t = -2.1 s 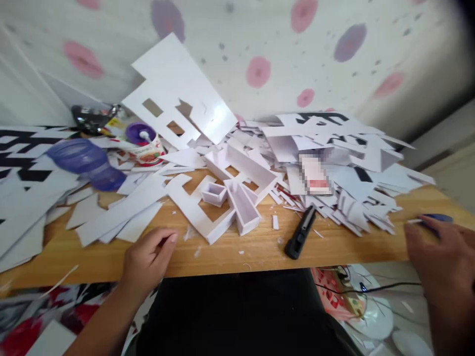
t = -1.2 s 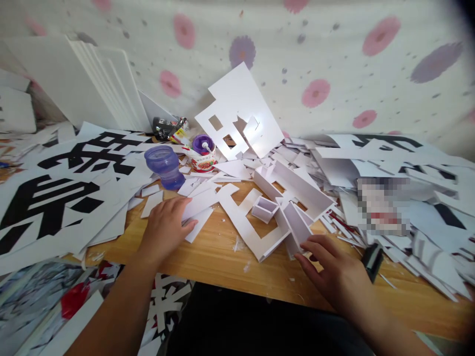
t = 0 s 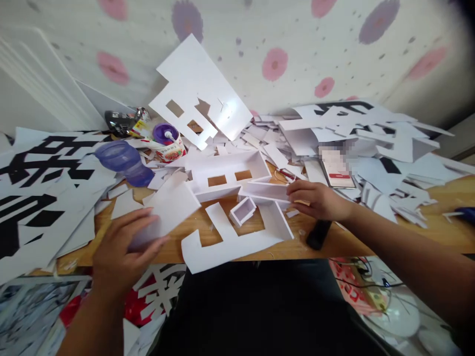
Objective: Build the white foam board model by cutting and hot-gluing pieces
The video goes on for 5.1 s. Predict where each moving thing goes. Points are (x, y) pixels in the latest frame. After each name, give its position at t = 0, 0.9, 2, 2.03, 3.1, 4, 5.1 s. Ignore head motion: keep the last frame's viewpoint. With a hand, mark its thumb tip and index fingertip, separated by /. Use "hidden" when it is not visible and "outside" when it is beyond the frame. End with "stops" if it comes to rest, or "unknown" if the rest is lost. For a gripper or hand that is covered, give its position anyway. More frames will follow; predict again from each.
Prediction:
long white foam board strip: (163, 215) (242, 247) (179, 192) (180, 192) (249, 251) (294, 245) (286, 241)
left hand: (165, 231)/(157, 216) (193, 251)/(200, 247) (151, 218)/(154, 217) (152, 219)/(155, 216) (210, 216)/(215, 207) (267, 248)/(291, 237) (270, 246)/(289, 239)
right hand: (292, 202)/(289, 205) (282, 232)/(276, 233) (319, 225)/(314, 217) (320, 225)/(315, 217) (285, 316)/(259, 289) (300, 325)/(307, 306) (282, 287)/(289, 281)

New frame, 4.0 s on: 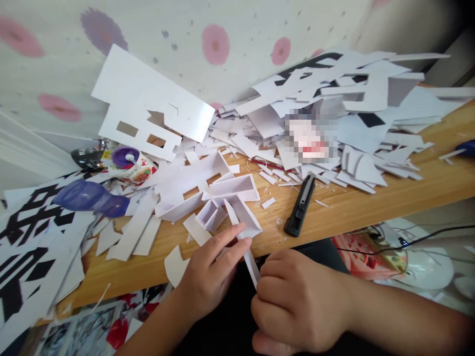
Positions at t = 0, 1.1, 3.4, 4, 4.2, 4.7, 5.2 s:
long white foam board strip: (246, 252) (246, 246) (264, 245) (264, 244) (265, 243) (269, 246) (271, 245)
black utility knife: (300, 206) (300, 206) hidden (258, 204) (236, 196) (231, 207) (230, 208)
left hand: (231, 257)/(248, 242) (238, 252)/(253, 241) (278, 295)/(268, 260) (277, 290)/(268, 259) (279, 291)/(269, 257) (280, 289)/(271, 253) (282, 287)/(273, 251)
right hand: (250, 346)/(268, 316) (248, 296)/(260, 286) unknown

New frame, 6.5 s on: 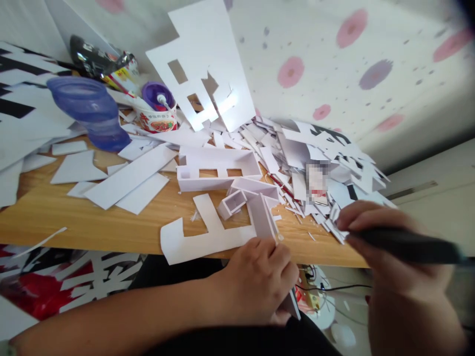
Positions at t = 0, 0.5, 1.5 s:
long white foam board strip: (281, 257) (301, 207) (305, 246)
black utility knife: (401, 244) (365, 255) (358, 240)
left hand: (288, 309)/(283, 274) (333, 261)/(353, 224) (295, 230)/(281, 224)
right hand: (350, 236)/(357, 229) (330, 258)/(326, 252) (338, 247)/(331, 241)

